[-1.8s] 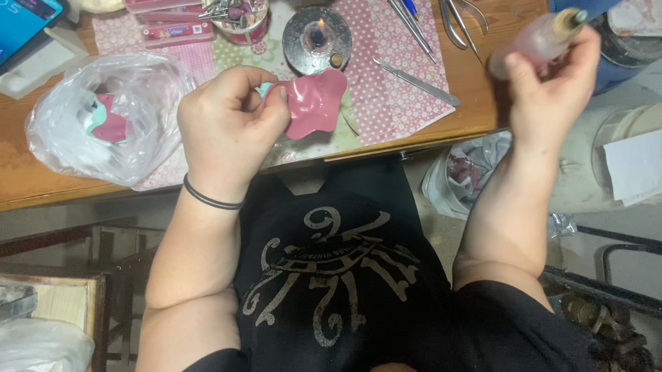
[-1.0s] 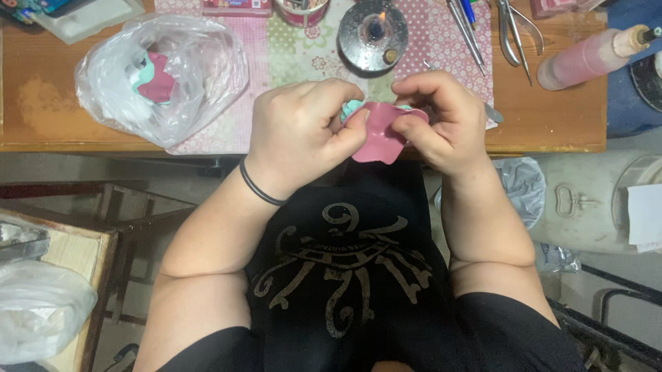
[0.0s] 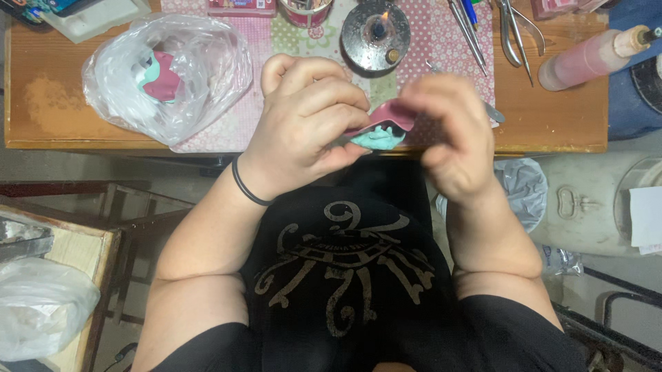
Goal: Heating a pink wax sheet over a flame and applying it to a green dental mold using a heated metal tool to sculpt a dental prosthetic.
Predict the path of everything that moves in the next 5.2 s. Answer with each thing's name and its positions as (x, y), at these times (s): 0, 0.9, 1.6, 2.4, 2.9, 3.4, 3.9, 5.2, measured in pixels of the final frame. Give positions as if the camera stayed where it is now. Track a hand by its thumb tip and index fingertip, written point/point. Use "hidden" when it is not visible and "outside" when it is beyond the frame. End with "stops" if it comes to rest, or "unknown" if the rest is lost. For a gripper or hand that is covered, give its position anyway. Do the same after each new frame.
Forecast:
pink wax sheet on green dental mold: (381, 126) (372, 134) (381, 152) (380, 149) (371, 125) (376, 118) (377, 111) (347, 87)
torch bottle with pink liquid: (589, 58) (589, 58) (589, 58) (589, 58) (589, 58) (589, 58) (589, 58) (505, 102)
left hand: (372, 152)/(362, 122) (376, 142)/(367, 125) (359, 163)/(381, 140) (389, 139)/(373, 147) (372, 121)/(355, 104) (368, 117)/(352, 107) (366, 114)/(352, 87) (332, 78)/(344, 37)
right hand: (439, 163)/(403, 100) (384, 146)/(393, 123) (388, 168)/(389, 152) (395, 130)/(416, 113) (391, 113)/(422, 112) (365, 130)/(384, 94) (388, 112)/(401, 75) (472, 112)/(532, 81)

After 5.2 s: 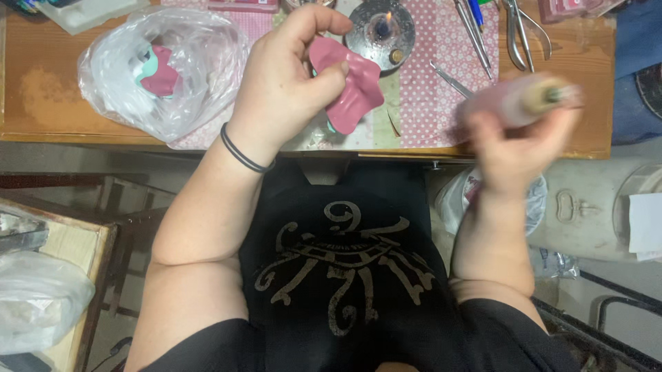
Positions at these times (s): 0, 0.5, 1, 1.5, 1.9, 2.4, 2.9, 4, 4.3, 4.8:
pink wax sheet on green dental mold: (351, 85) (350, 79) (347, 72) (348, 79) (347, 99) (356, 105) (364, 147) (389, 151) (389, 159) (379, 136)
torch bottle with pink liquid: (512, 104) (397, 135) (376, 150) (404, 129) (559, 82) (583, 73) stops
left hand: (335, 75)/(348, 33) (333, 63)/(341, 27) (330, 57)/(337, 27) (334, 63)/(337, 29) (336, 85)/(342, 51) (359, 91)/(358, 55) (375, 127)/(383, 81) (374, 172)/(387, 151) (373, 166)/(394, 165) (375, 165)/(378, 121)
right hand: (478, 114)/(540, 83) (370, 153)/(413, 114) (355, 172)/(383, 130) (380, 145)/(417, 111) (528, 88)/(585, 69) (576, 110)/(637, 98) (374, 164)/(377, 136) (379, 167)/(398, 144) (383, 170)/(396, 149) (378, 163)/(389, 146)

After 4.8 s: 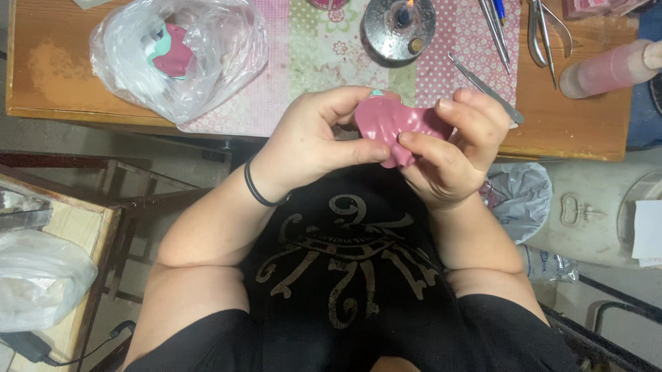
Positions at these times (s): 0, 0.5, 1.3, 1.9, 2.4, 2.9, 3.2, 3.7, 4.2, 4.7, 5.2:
pink wax sheet on green dental mold: (396, 125) (390, 125) (384, 125) (386, 123) (390, 114) (387, 123) (392, 125) (402, 117) (388, 116) (383, 106) (389, 86)
left hand: (391, 155)/(395, 110) (376, 115)/(384, 92) (376, 103)/(380, 93) (377, 102)/(377, 87) (370, 101)/(373, 75) (381, 103)/(372, 99) (385, 109)/(378, 97) (398, 124)/(394, 96) (379, 107)/(383, 87) (398, 122)/(384, 67) (399, 114)/(382, 41)
right hand: (393, 153)/(406, 136) (387, 143)/(393, 133) (375, 139)/(397, 134) (377, 130)/(393, 126) (454, 129)/(468, 78) (401, 109)/(401, 109) (404, 112)/(406, 110) (396, 124)/(412, 103) (406, 115)/(408, 110) (404, 106)/(410, 107) (434, 103)/(420, 94)

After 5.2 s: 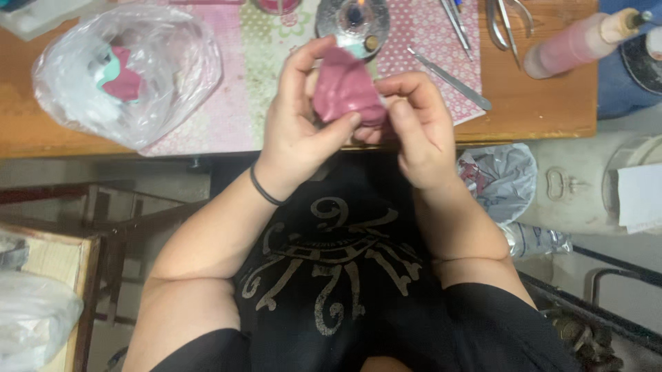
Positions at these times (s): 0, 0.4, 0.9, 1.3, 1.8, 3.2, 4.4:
pink wax sheet on green dental mold: (346, 88) (329, 80) (323, 59) (318, 59) (319, 63) (316, 69) (325, 77)
torch bottle with pink liquid: (575, 45) (574, 45) (391, 118) (369, 118) (391, 112) (550, 54) (550, 54)
metal scalpel: (451, 81) (451, 81) (451, 81) (451, 81) (451, 81) hidden (391, 120)
left hand: (360, 115)/(330, 44) (344, 110)/(312, 45) (338, 102)/(295, 26) (335, 101)/(291, 25) (335, 103)/(292, 29) (331, 97)/(313, 41) (341, 109)/(327, 49)
right hand: (393, 101)/(380, 91) (551, 49)/(595, 25) (363, 151)/(403, 96) (345, 140)/(381, 98) (368, 131)/(406, 93) (470, 91)/(455, 69) (350, 109)/(373, 111)

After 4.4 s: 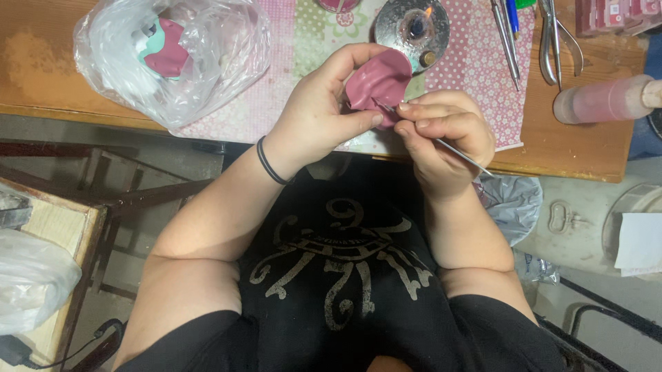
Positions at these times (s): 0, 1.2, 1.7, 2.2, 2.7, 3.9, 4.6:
pink wax sheet on green dental mold: (379, 86) (380, 91) (386, 95) (383, 87) (367, 97) (386, 71) (389, 77)
torch bottle with pink liquid: (607, 100) (607, 100) (607, 100) (607, 100) (607, 100) (428, 129) (445, 130)
metal scalpel: (437, 139) (454, 132) (471, 137) (506, 144) (579, 179) (477, 141) (487, 148)
left hand: (388, 121)/(387, 58) (386, 113)/(386, 64) (388, 116)/(391, 72) (387, 112)/(383, 56) (366, 77)/(369, 73) (376, 111)/(361, 64) (378, 108)/(358, 73)
right hand: (400, 123)/(424, 129) (410, 115)/(430, 124) (421, 118)/(445, 128) (459, 128)/(485, 129) (578, 177)/(576, 146) (403, 156)/(460, 146) (421, 152)/(472, 149)

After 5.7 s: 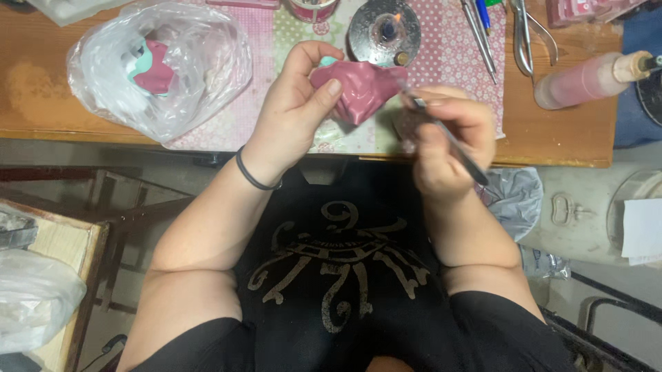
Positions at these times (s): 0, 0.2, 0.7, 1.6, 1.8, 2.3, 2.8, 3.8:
pink wax sheet on green dental mold: (358, 88) (355, 86) (358, 88) (355, 88) (355, 87) (356, 89) (357, 92) (363, 111)
metal scalpel: (439, 127) (402, 123) (395, 122) (390, 124) (391, 125) (397, 134) (409, 136) (426, 126)
left hand: (340, 84)/(338, 59) (338, 81)/(335, 62) (345, 87)/(342, 66) (342, 87)/(337, 67) (342, 87)/(335, 67) (343, 87)/(335, 68) (344, 90)/(339, 71) (354, 105)/(366, 88)
right hand: (427, 124)/(432, 110) (381, 112)/(389, 106) (370, 105)/(389, 112) (365, 107)/(388, 122) (367, 107)/(389, 124) (370, 118)/(390, 130) (381, 123)/(399, 135) (399, 128)/(409, 138)

